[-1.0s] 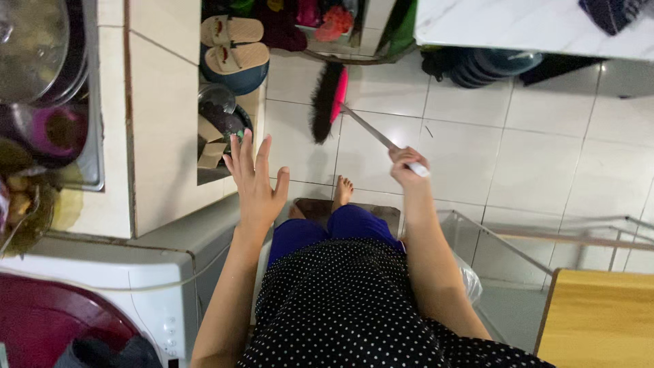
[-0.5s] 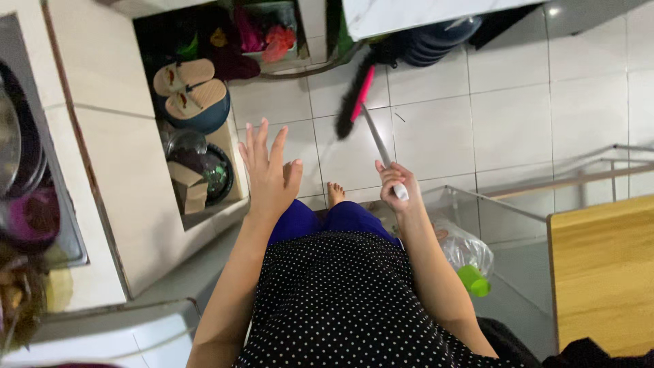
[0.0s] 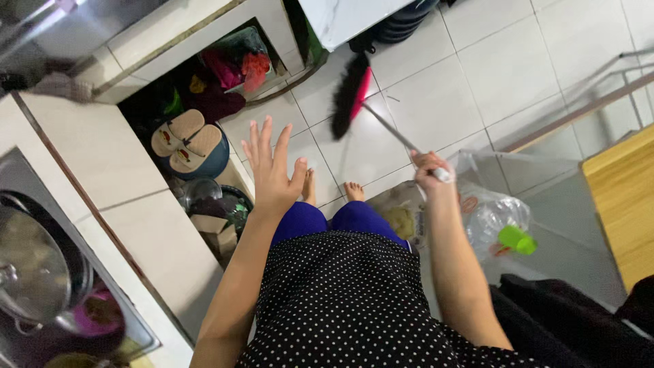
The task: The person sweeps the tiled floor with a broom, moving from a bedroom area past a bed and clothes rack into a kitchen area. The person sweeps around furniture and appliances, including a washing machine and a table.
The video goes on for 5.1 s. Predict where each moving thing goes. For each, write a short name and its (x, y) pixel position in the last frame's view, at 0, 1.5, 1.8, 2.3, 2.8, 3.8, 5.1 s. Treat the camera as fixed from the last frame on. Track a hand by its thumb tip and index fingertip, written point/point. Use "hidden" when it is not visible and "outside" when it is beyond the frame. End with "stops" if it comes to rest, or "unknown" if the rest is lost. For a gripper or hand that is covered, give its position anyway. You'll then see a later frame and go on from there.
pink broom with black bristles and gray handle: (359, 98) (431, 80) (402, 85) (304, 141) (415, 92) (296, 158) (415, 49)
left hand: (303, 160)/(289, 128) (290, 144)/(279, 109) (304, 142)/(294, 105) (300, 146)/(288, 110) (273, 161)/(257, 128) (294, 161)/(277, 129) (331, 26)/outside
right hand: (430, 151)/(417, 150) (413, 136)/(408, 135) (408, 166)/(397, 162) (377, 170)/(363, 172) (416, 138)/(411, 138) (370, 162)/(356, 170) (425, 140)/(415, 129)

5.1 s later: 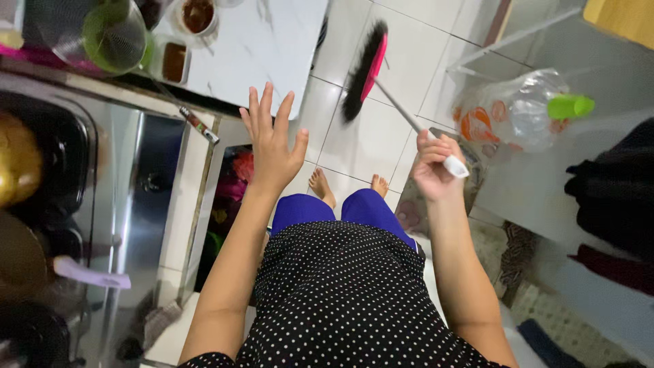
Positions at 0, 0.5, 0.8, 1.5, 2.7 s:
pink broom with black bristles and gray handle: (372, 75) (391, 185) (401, 140) (439, 102) (476, 80)
left hand: (305, 131)/(292, 94) (306, 140)/(298, 102) (289, 148)/(277, 115) (328, 125)/(325, 86) (411, 54)/(416, 7)
right hand: (445, 133)/(429, 132) (428, 157)/(425, 157) (376, 125)/(368, 125) (452, 147)/(445, 146) (410, 127)/(409, 128)

